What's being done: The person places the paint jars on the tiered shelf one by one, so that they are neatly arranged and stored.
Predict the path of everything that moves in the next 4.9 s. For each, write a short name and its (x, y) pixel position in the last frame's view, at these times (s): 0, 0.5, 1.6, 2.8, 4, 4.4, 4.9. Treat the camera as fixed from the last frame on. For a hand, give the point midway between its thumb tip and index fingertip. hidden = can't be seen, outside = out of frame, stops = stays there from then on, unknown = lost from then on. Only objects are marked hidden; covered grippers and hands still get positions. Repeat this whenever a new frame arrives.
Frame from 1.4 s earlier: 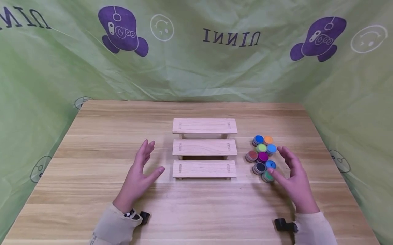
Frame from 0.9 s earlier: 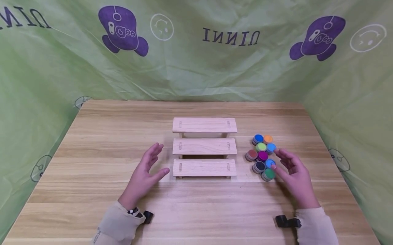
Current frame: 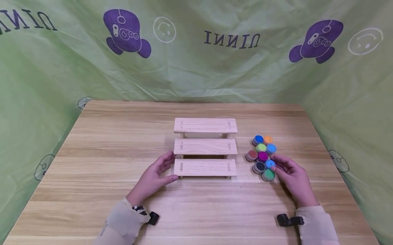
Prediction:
light blue paint jar with a dark mark on its lid: (270, 165) (270, 165) (270, 164) (273, 162) (269, 155) (262, 150) (252, 144)
right hand: (274, 161) (274, 161) (273, 161) (275, 161) (270, 154) (264, 149) (252, 143)

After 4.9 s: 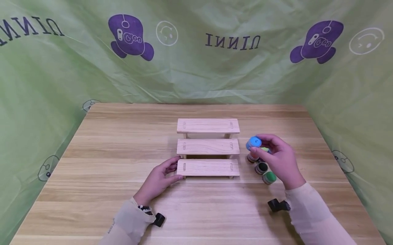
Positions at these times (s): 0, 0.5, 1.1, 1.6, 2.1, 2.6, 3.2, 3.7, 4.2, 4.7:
light blue paint jar with a dark mark on its lid: (254, 144) (249, 140) (243, 137) (236, 133) (228, 130) (219, 128) (210, 125) (202, 125) (195, 124) (190, 123)
right hand: (254, 143) (249, 139) (244, 136) (237, 133) (228, 130) (219, 128) (209, 125) (200, 125) (193, 125) (188, 124)

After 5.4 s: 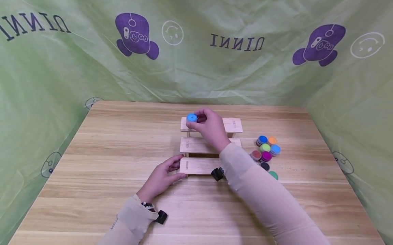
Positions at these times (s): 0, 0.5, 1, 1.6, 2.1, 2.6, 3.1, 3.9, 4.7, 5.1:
right hand: (190, 120) (189, 120) (191, 115) (197, 118) (205, 123) (212, 129) (222, 136) (234, 144) (245, 150) (250, 155)

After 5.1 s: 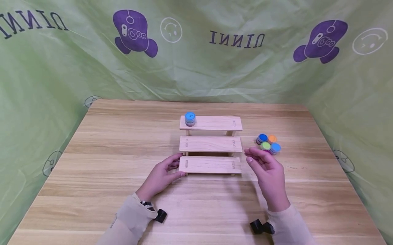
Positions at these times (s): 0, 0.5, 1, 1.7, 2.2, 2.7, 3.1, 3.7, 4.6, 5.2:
right hand: (249, 153) (257, 157) (268, 158) (278, 161) (276, 166) (275, 169) (271, 171) (270, 172) (274, 170) (277, 169)

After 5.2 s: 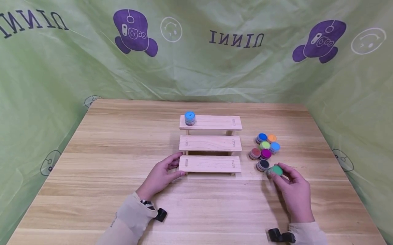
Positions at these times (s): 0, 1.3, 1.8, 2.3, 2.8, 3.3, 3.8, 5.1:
paint jar with a dark green lid: (275, 171) (274, 168) (269, 166) (266, 164) (263, 163) (263, 159) (260, 156) (248, 148)
right hand: (276, 168) (275, 165) (271, 163) (268, 161) (265, 159) (264, 155) (261, 152) (249, 144)

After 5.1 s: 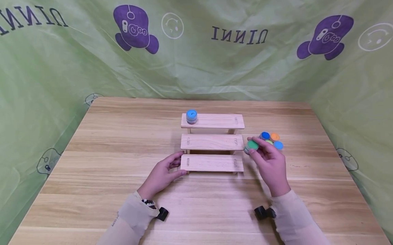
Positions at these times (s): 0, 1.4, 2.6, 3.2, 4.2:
paint jar with a dark green lid: (251, 147) (231, 130) (218, 121) (215, 117) (215, 117)
right hand: (252, 143) (230, 127) (216, 118) (212, 114) (215, 114)

